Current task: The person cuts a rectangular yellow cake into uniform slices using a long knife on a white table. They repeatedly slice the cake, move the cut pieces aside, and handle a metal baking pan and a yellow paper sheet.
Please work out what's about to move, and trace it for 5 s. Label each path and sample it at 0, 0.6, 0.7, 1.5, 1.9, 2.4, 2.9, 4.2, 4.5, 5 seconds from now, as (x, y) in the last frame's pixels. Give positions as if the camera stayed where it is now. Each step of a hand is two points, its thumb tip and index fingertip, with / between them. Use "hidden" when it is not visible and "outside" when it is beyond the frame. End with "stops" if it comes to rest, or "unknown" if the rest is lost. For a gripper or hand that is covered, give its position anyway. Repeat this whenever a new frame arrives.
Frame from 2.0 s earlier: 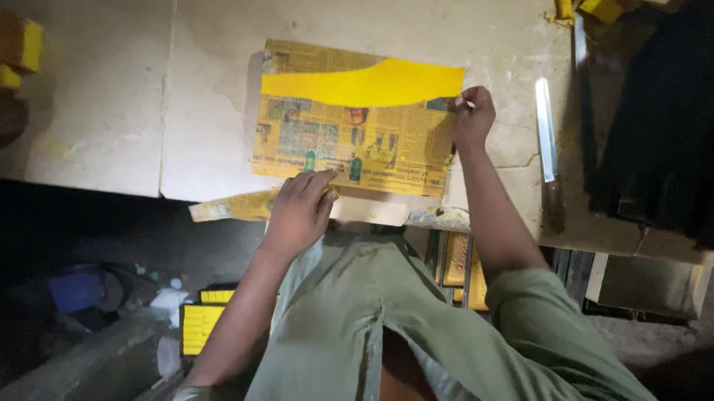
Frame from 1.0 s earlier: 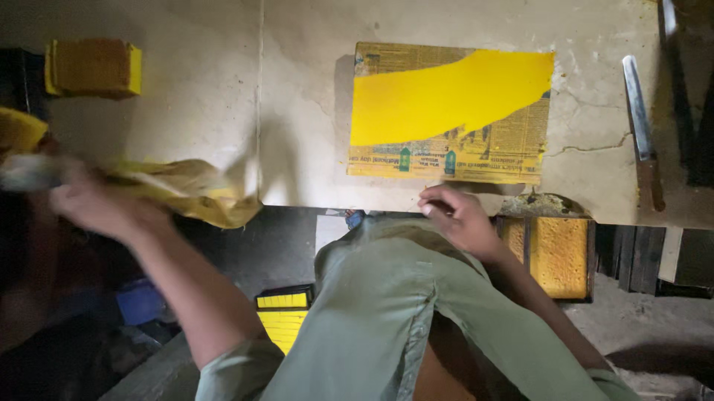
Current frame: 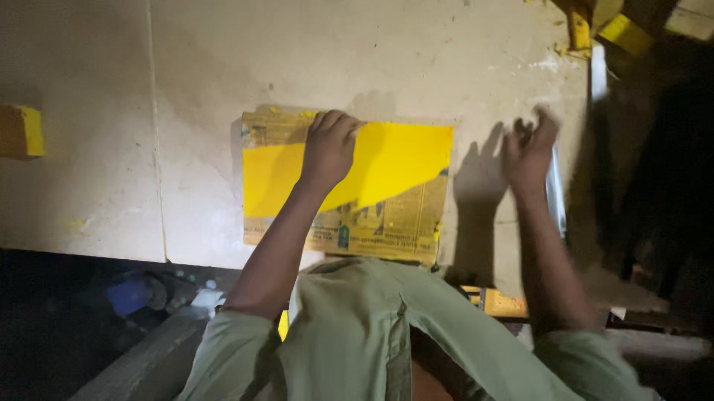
newspaper cake liner: (374, 228) (374, 228) (374, 228) (374, 228) (374, 228) (374, 228) (374, 228) (365, 237) (410, 243) (473, 273)
narrow torn newspaper strip: (284, 127) (283, 124) (228, 108) (210, 174) (208, 163) (207, 190) (203, 193) (252, 271) (386, 327) hidden
left hand: (353, 134)/(356, 125) (263, 72)/(268, 78) (156, 29)/(171, 39) (267, 173)/(265, 169) (263, 158)/(261, 157) (208, 186)/(201, 177) (254, 193)/(255, 192) (298, 284)/(303, 275) (407, 334)/(401, 327) (481, 278)/(475, 263)
right hand: (509, 131)/(538, 106) (485, 150)/(503, 136) (486, 149)/(501, 135) (457, 158)/(456, 145) (413, 171)/(411, 163) (444, 207)/(443, 203) (402, 222)/(401, 220) (377, 258)/(375, 230) (426, 282)/(413, 259) (475, 295)/(501, 237)

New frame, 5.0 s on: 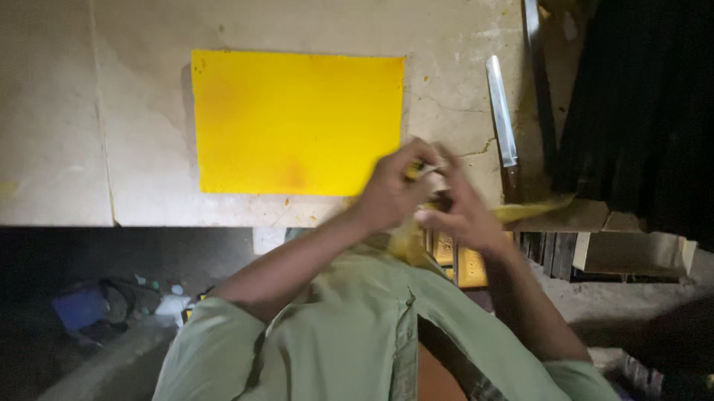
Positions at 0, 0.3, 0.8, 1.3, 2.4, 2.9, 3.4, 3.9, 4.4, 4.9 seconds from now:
rectangular yellow cake: (298, 125) (298, 125) (298, 125) (298, 125) (298, 125) (304, 124) (289, 108) (289, 108) (292, 114) (299, 18)
newspaper cake liner: (430, 195) (520, 15) hidden hidden hidden hidden hidden hidden hidden hidden
left hand: (431, 176)/(426, 165) (448, 111)/(459, 43) (212, 195)/(196, 148) (232, 155)/(192, 134) (239, 131)/(214, 103) (205, 129)/(219, 146) outside (160, 120)/(177, 114) (162, 177)/(187, 141) (207, 59)/(253, 48)
right hand: (432, 211)/(452, 153) (529, 48)/(577, 18) (424, 199)/(425, 206) (415, 160)/(415, 152) (450, 66)/(447, 66) (405, 140)/(415, 152) (209, 72)/(206, 59) (436, 64)/(437, 65) (398, 116)/(391, 123) (409, 72)/(398, 82)

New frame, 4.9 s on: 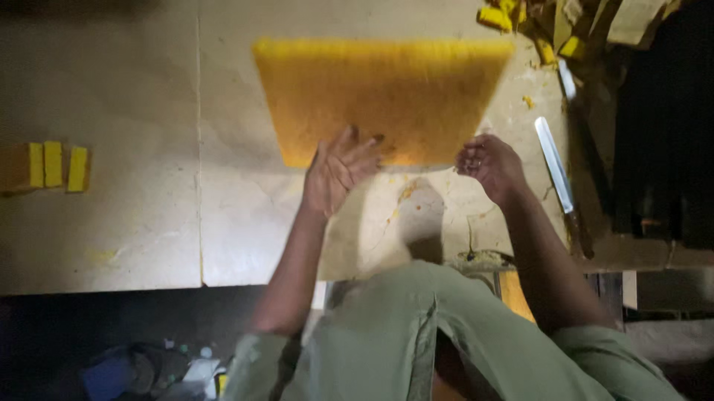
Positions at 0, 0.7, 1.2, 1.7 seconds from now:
left hand: (320, 141)/(351, 129) (492, 214)/(488, 179) (335, 241)/(320, 220) (280, 119)/(262, 94)
right hand: (479, 141)/(470, 149) (435, 286)/(435, 274) (454, 200)/(473, 169) (459, 119)/(489, 92)

